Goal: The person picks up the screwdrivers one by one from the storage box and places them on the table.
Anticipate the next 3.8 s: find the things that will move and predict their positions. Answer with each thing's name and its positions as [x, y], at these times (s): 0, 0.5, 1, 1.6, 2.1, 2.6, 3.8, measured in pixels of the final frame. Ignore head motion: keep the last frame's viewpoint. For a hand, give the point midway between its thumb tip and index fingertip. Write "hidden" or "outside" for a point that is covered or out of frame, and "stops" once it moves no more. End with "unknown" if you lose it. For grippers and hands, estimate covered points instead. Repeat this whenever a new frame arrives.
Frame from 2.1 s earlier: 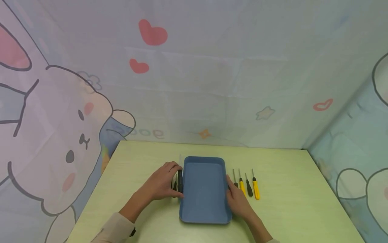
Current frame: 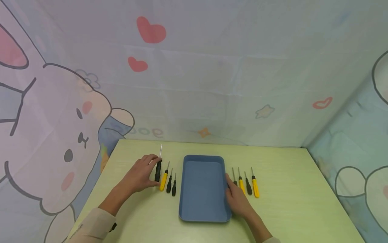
large black-handled screwdriver: [158, 167] [157, 168] [156, 169] [156, 171] [156, 172] stops
left hand: [162, 168] [160, 170] [158, 170] [159, 171] [159, 173] [159, 175] [159, 177]

